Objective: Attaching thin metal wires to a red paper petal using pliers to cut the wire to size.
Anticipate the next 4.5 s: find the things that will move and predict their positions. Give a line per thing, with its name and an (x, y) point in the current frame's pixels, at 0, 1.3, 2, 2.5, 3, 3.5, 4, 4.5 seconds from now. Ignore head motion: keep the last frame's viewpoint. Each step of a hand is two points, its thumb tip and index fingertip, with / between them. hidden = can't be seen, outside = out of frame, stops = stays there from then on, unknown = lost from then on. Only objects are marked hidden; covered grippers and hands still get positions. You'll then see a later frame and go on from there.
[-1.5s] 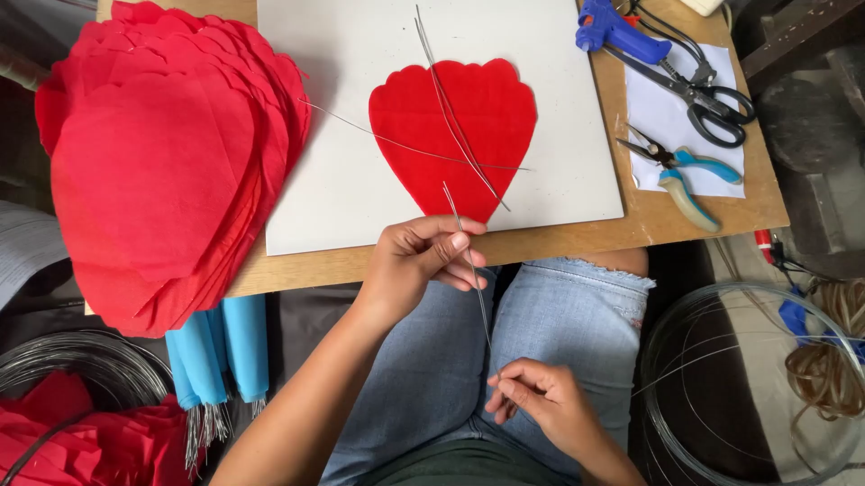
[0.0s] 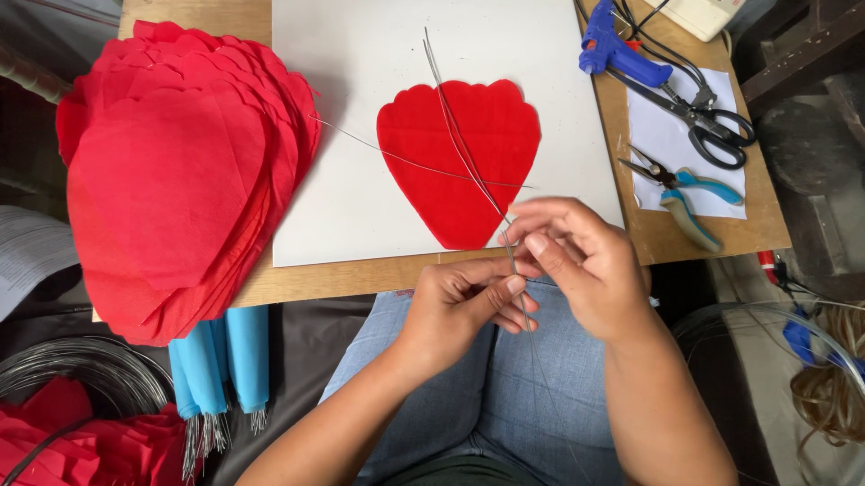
pair of thin metal wires: (519, 281) (509, 289) (528, 284) (526, 275) (498, 262) (484, 248) (529, 224) (527, 216)
left hand: (524, 283)/(538, 271) (509, 272)/(518, 267) (518, 334)/(518, 324) (530, 344)/(526, 337) (522, 325)/(517, 320) (509, 311)/(504, 309) (509, 331)/(509, 319) (527, 352)/(526, 348)
right hand: (531, 237)/(512, 216) (517, 324)/(517, 322) (527, 310)/(526, 310) (524, 303)/(524, 303) (537, 311)/(535, 308) (510, 347)/(507, 351) (523, 334)/(518, 334) (520, 320)/(518, 317)

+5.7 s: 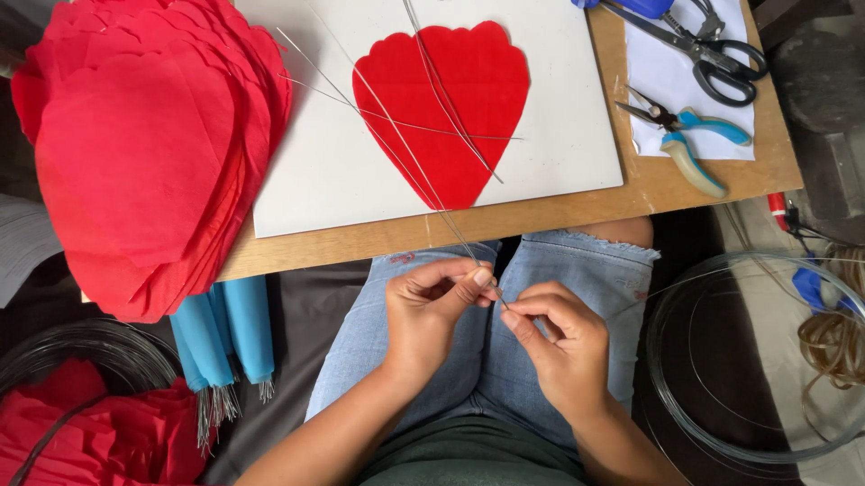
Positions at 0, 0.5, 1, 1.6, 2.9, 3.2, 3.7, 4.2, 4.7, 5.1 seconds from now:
blue-handled needle-nose pliers: (676, 128) (676, 128) (676, 128) (676, 128) (703, 113) (708, 411) (619, 362) (600, 350) stops
pair of thin metal wires: (412, 169) (354, 172) (374, 225) (365, 370) (488, 311) (497, 301) (541, 317) (526, 311) (393, 337) (387, 335)
left hand: (485, 277)/(488, 273) (487, 307)/(490, 312) (494, 308)/(504, 309) (502, 366)/(514, 382) (532, 324)/(545, 340) (539, 311)/(552, 329) (584, 339)/(596, 359) (582, 346)/(596, 362) (574, 364)/(584, 383) (565, 370)/(566, 396)
right hand: (507, 313)/(508, 316) (515, 343)/(527, 341) (518, 342)/(529, 344) (520, 368)/(532, 380) (712, 144)/(727, 154) (752, 431)/(696, 417) (639, 396)/(622, 354) (615, 370)/(588, 366) (617, 358)/(582, 355) (607, 357)/(590, 349)

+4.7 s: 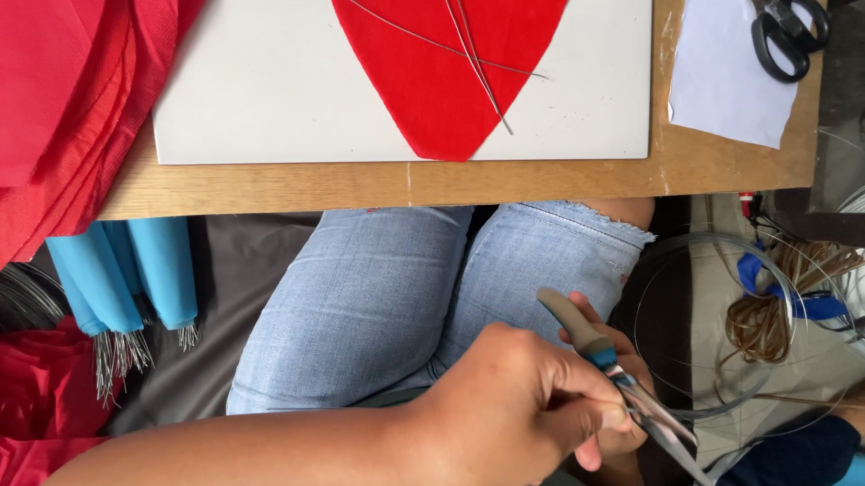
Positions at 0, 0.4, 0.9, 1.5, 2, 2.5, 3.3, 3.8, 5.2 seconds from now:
blue-handled needle-nose pliers: (611, 370) (612, 374) (610, 382) (591, 366) (562, 345) (555, 340) (516, 361) (487, 402) (768, 103)
pair of thin metal wires: (392, 408) (386, 413) (386, 419) (552, 365) (524, 342) (515, 342) (471, 10) stops
left hand: (603, 410)/(618, 441) (592, 418)/(597, 461) (596, 425)/(599, 465) (584, 374)/(597, 390) (551, 347)/(561, 362) (529, 342)/(528, 357) (586, 321)/(576, 298) (508, 329)/(512, 343) (398, 378)/(409, 401)
right hand: (623, 375)/(574, 356) (608, 370)/(587, 355) (621, 386)/(578, 366) (590, 383)/(573, 355) (513, 334)/(514, 335) (514, 331)/(520, 348) (473, 357)/(486, 329) (468, 427)/(481, 355) unknown

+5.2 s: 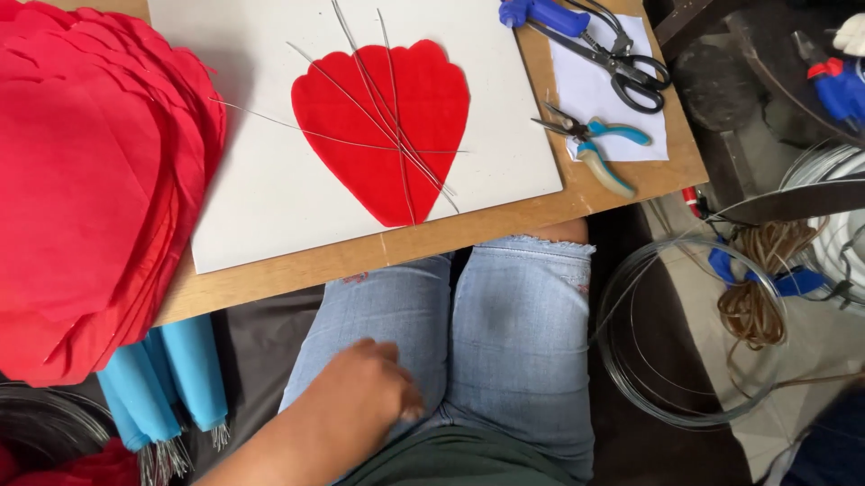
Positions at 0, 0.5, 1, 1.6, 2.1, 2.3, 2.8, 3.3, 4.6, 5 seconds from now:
long thin metal wire strand: (608, 317) (628, 298) (445, 297) (417, 300) (422, 304) (423, 304) (422, 309) (410, 290) (441, 278) (427, 268)
left hand: (394, 406)/(405, 423) (368, 320)/(371, 314) (377, 274)/(406, 259) (395, 239)/(423, 177) (419, 242)/(448, 225) (421, 234)/(446, 217) (421, 224)/(441, 198) (385, 209)/(397, 201) (452, 306)/(448, 273) (442, 292)/(434, 253)

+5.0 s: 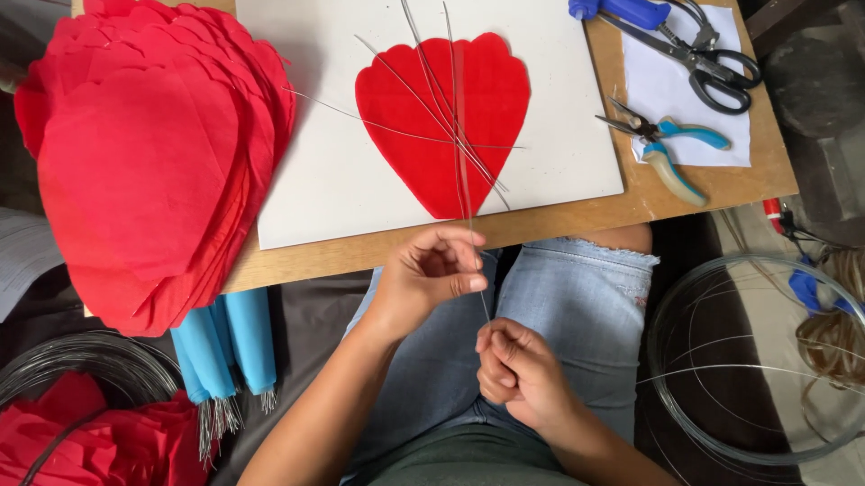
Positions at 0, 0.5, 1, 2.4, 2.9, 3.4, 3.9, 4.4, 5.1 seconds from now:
long thin metal wire strand: (474, 257) (460, 246) (479, 243) (471, 256) (460, 277) (477, 262) (494, 265) stops
left hand: (486, 284)/(482, 245) (472, 264)/(463, 226) (488, 287)/(484, 254) (473, 260)/(478, 237) (456, 239)/(469, 234) (484, 296)/(496, 252) (507, 320)/(523, 273) (504, 292)/(521, 251) (505, 243)/(516, 201)
right hand: (496, 335)/(482, 350) (478, 355)/(465, 369) (479, 347)/(452, 352) (486, 367)/(458, 338) (479, 385)/(446, 363) (495, 368)/(465, 356) (502, 363)/(471, 356) (497, 374)/(463, 362) (491, 350)/(465, 315)

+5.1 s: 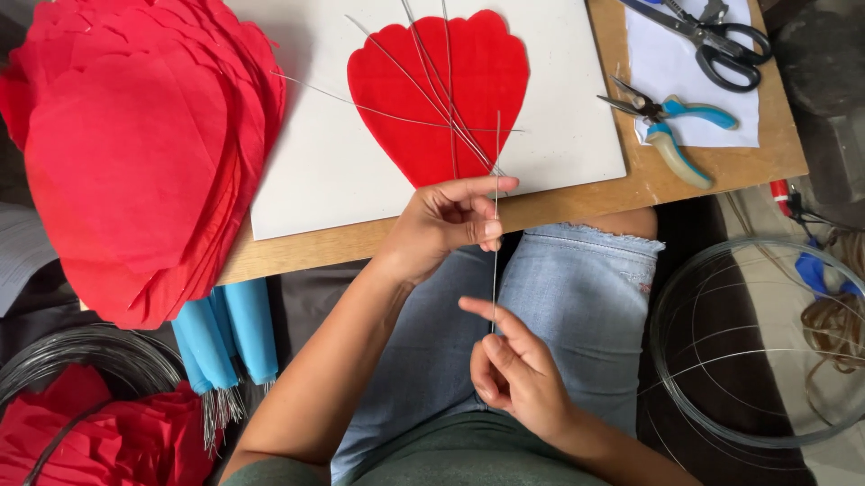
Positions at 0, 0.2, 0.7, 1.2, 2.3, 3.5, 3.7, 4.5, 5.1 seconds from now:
long thin metal wire strand: (496, 250) (477, 251) (476, 238) (481, 225) (471, 220) (478, 211) (499, 212) (504, 216) (647, 191)
left hand: (501, 228)/(512, 184) (476, 190)/(483, 146) (426, 120)/(431, 78) (477, 189)/(482, 198) (477, 232)/(479, 200) (484, 247)/(488, 220) (511, 271)/(512, 241) (506, 325)/(518, 290) (479, 104)/(456, 97)
right hand: (488, 338)/(462, 303) (481, 356)/(451, 326) (501, 331)/(474, 321) (499, 333)/(469, 310) (503, 319)/(480, 317) (499, 322)/(472, 321) (519, 313)/(492, 308) (544, 384)/(517, 375) (619, 258)/(592, 250)

